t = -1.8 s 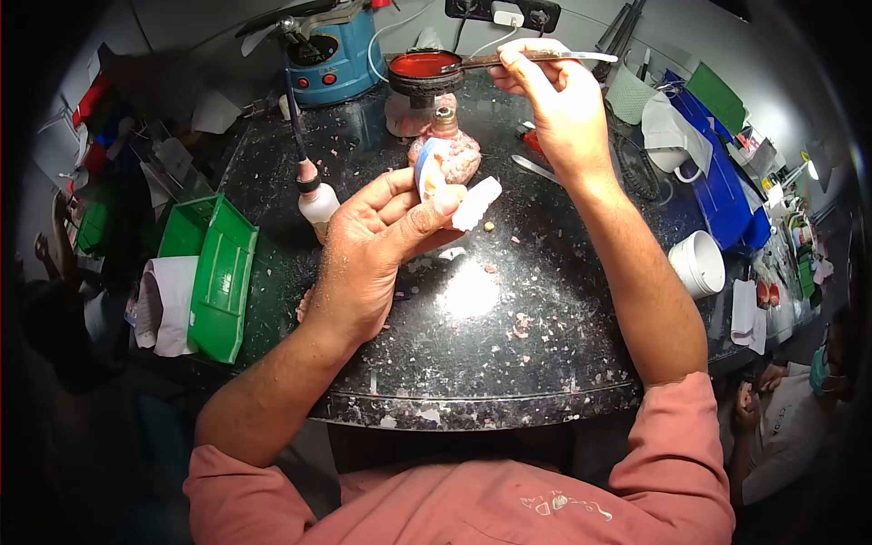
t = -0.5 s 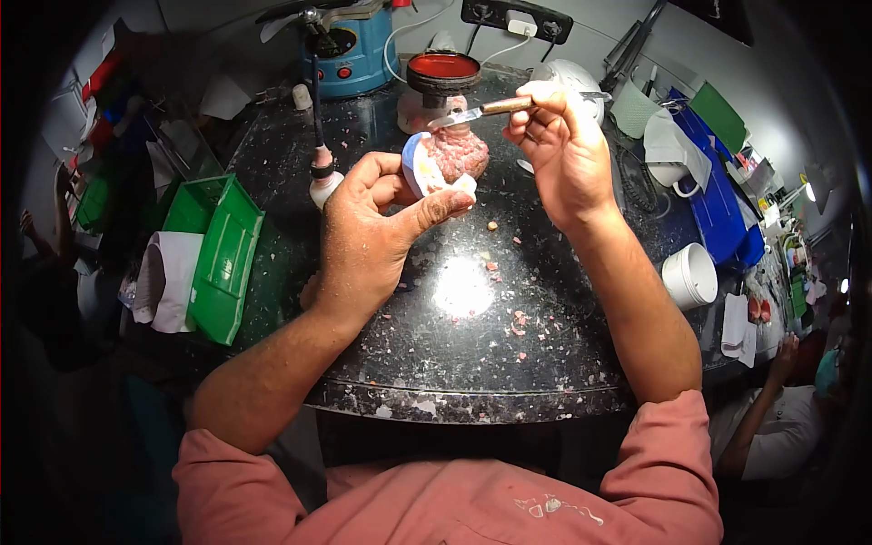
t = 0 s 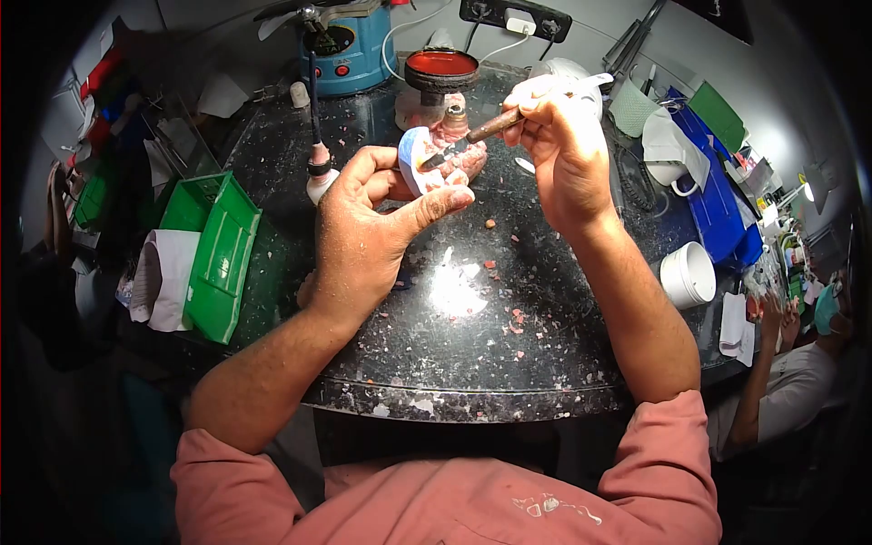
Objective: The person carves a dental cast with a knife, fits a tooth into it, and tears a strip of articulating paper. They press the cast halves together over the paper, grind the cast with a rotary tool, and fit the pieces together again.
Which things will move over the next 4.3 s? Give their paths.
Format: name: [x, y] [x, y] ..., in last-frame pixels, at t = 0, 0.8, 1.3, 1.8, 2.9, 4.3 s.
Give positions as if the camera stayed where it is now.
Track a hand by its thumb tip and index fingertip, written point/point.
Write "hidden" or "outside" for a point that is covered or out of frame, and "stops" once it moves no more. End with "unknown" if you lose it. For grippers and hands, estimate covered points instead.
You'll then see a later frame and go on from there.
dental cast with blue base: [425, 165] [424, 166] [427, 167] [425, 165] [424, 163] [454, 161]
wax knife with wooden handle: [512, 119] [516, 111] [519, 114] [515, 116] [513, 115] [526, 80]
left hand: [450, 193]/[430, 167] [456, 192]/[441, 169] [459, 194]/[445, 166] [454, 194]/[441, 167] [454, 191]/[439, 166] [475, 218]/[450, 147]
right hand: [538, 100]/[517, 109] [541, 99]/[518, 102] [539, 102]/[522, 98] [542, 98]/[520, 104] [542, 98]/[520, 101] [537, 87]/[521, 81]

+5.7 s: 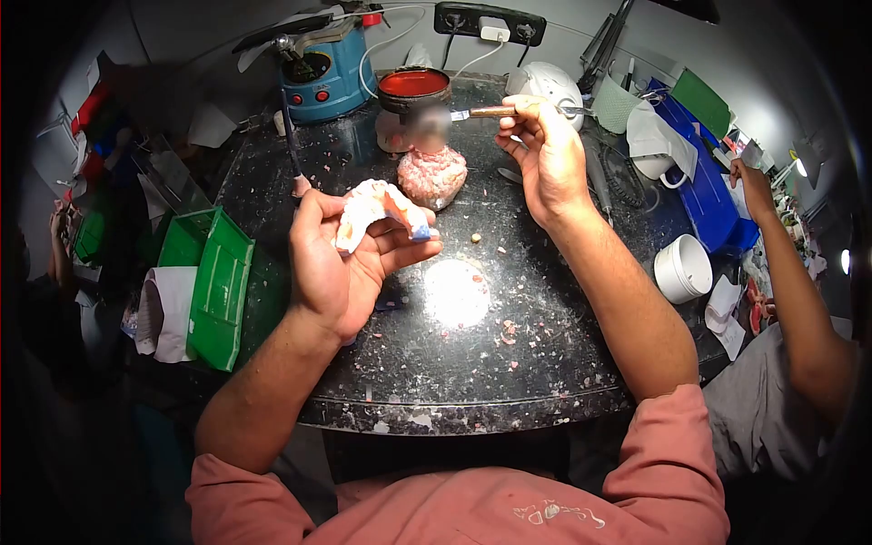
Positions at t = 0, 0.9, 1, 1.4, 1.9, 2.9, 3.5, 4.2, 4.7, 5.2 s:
dental cast with blue base: [377, 208] [392, 178] [393, 179] [397, 183] stops
wax knife with wooden handle: [510, 110] [505, 108] [505, 108] [484, 128] [484, 132] [482, 139] [484, 132] [488, 66] [501, 88] [502, 104]
left hand: [338, 189]/[404, 196] [337, 152]/[382, 166] [344, 155]/[383, 167] [350, 160]/[382, 162] [344, 156]/[385, 163] [340, 157]/[384, 166] [336, 153]/[386, 167] [353, 162]/[393, 171] [350, 157]/[389, 170] [343, 156]/[386, 169]
right hand: [530, 102]/[509, 104] [531, 100]/[510, 102] [532, 100]/[511, 102] [506, 109]/[485, 115] [500, 115]/[480, 121] [502, 115]/[482, 126] [505, 114]/[484, 120] [487, 74]/[482, 63] [529, 78]/[510, 80] [531, 91]/[507, 96]

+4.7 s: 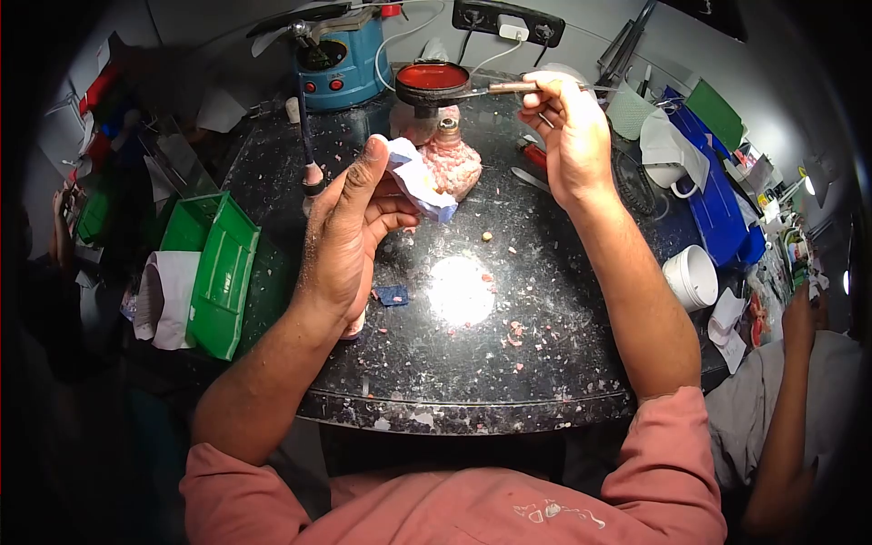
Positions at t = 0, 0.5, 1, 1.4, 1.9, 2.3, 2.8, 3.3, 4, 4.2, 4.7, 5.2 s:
wax knife with wooden handle: [522, 87] [522, 103] [505, 114] [506, 117] [505, 118] [515, 115] [511, 116] [507, 122] [503, 123] [503, 123] [505, 120] [519, 118]
left hand: [369, 147]/[405, 163] [361, 146]/[403, 162] [363, 145]/[401, 163] [361, 145]/[401, 162] [356, 143]/[401, 163] [337, 141]/[393, 158] [356, 148]/[392, 153] [350, 146]/[392, 153] [357, 144]/[402, 161] [358, 144]/[402, 161] [360, 145]/[399, 159] [346, 143]/[397, 158]
right hand: [552, 79]/[532, 80] [552, 92]/[527, 95] [528, 91]/[505, 103] [508, 103]/[497, 106] [519, 101]/[501, 109] [535, 97]/[517, 101] [531, 105]/[511, 101] [523, 109]/[506, 106] [514, 109]/[499, 111] [515, 108]/[498, 113] [514, 106]/[498, 109] [547, 96]/[523, 99]

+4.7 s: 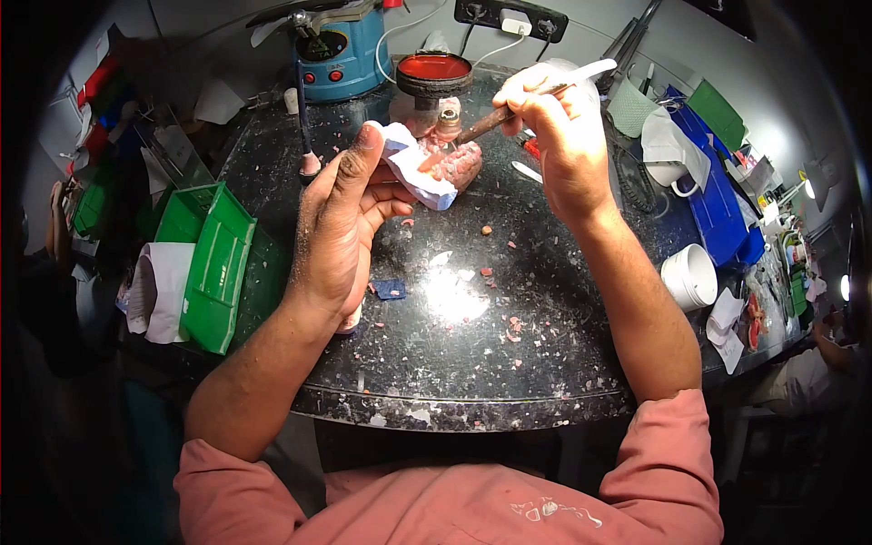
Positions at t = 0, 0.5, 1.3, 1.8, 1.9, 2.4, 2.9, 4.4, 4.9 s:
dental cast with blue base: [416, 168] [411, 165] [420, 173] [444, 194] [446, 194] [429, 197] [436, 208] [449, 240] [449, 243]
wax knife with wooden handle: [508, 112] [523, 110] [540, 110] [559, 212] [555, 218] [554, 218] [556, 224] [534, 241] [534, 241]
left hand: [360, 134]/[399, 149] [346, 131]/[397, 149] [360, 143]/[404, 157] [346, 158]/[429, 172] [338, 162]/[427, 168] [303, 173]/[417, 170] [341, 171]/[440, 172] [462, 244]/[456, 206] [466, 255]/[463, 207]
right hand: [518, 98]/[501, 101] [552, 89]/[527, 91] [579, 92]/[555, 103] [592, 207]/[566, 202] [588, 211]/[563, 207] [590, 212]/[556, 206] [594, 218]/[557, 212] [491, 325]/[508, 270] [492, 330]/[503, 271]

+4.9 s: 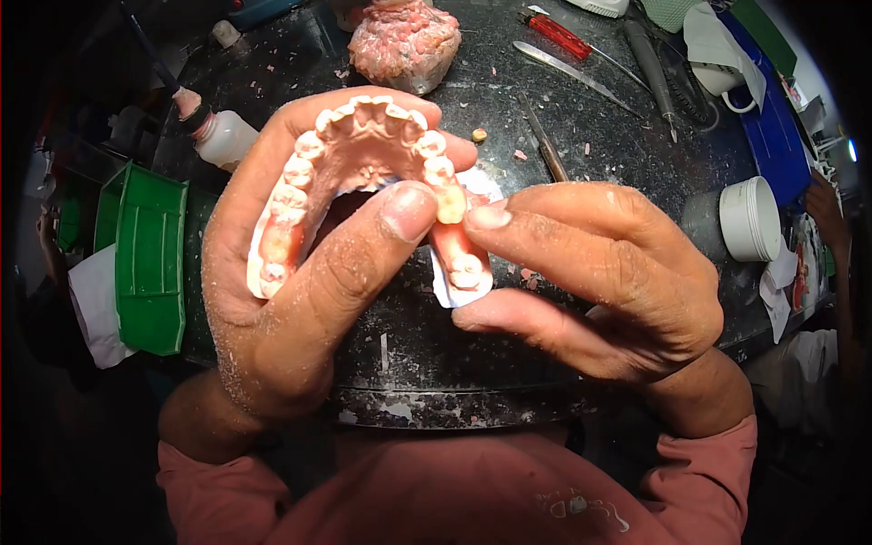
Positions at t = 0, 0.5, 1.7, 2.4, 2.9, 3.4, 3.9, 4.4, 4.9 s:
dental cast with blue base: [368, 177] [373, 172] [371, 180] [375, 180] [375, 179] [375, 178] [401, 180] [369, 164] [342, 142]
wax knife with wooden handle: [553, 163] [553, 163] [553, 163] [553, 163] [553, 163] [553, 163] [553, 163] [562, 167] [649, 108]
left hand: [397, 202]/[405, 100] [401, 185]/[406, 101] [374, 182]/[376, 111] [389, 181]/[388, 113] [391, 182]/[387, 102] [372, 172]/[384, 115] [298, 131]/[420, 119] [251, 119]/[391, 108] [208, 136]/[357, 64]
right hand: [478, 327]/[489, 227] [482, 327]/[486, 214] [476, 333]/[475, 228] [485, 308]/[488, 180] [483, 325]/[485, 209] [478, 316]/[477, 215] [487, 306]/[516, 202] [540, 207]/[595, 206] [659, 60]/[630, 75]

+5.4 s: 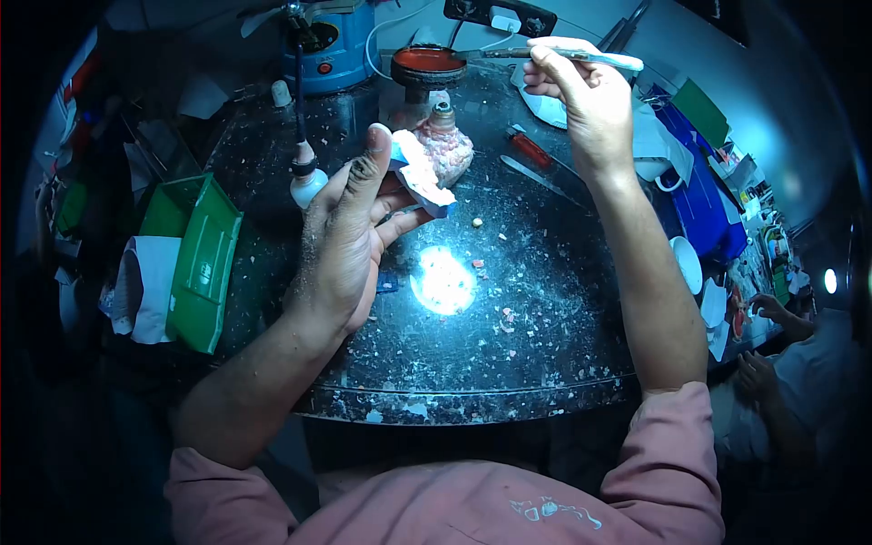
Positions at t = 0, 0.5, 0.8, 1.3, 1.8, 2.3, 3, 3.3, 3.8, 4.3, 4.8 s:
dental cast with blue base: [420, 172] [409, 172] [406, 171] [409, 175] [409, 173] [408, 173] [412, 171] [416, 171] [414, 169] [413, 169] [401, 170]
wax knife with wooden handle: [556, 54] [528, 91] [529, 99] [533, 97] [532, 97] [523, 120] [507, 140] [507, 144] [503, 144] [515, 135] [545, 220]
left hand: [368, 137]/[408, 152] [372, 131]/[410, 154] [367, 123]/[407, 160] [372, 130]/[406, 156] [365, 122]/[408, 159] [361, 122]/[407, 157] [367, 127]/[409, 150] [369, 129]/[413, 149] [368, 130]/[412, 142] [354, 122]/[412, 148] [341, 145]/[404, 151]
right hand: [545, 55]/[533, 50] [550, 88]/[532, 79] [537, 102]/[525, 91] [545, 95]/[529, 90] [544, 96]/[530, 90] [551, 111]/[528, 107] [533, 121]/[512, 126] [537, 122]/[513, 128] [538, 127]/[510, 126] [542, 124]/[518, 121] [528, 217]/[547, 220]

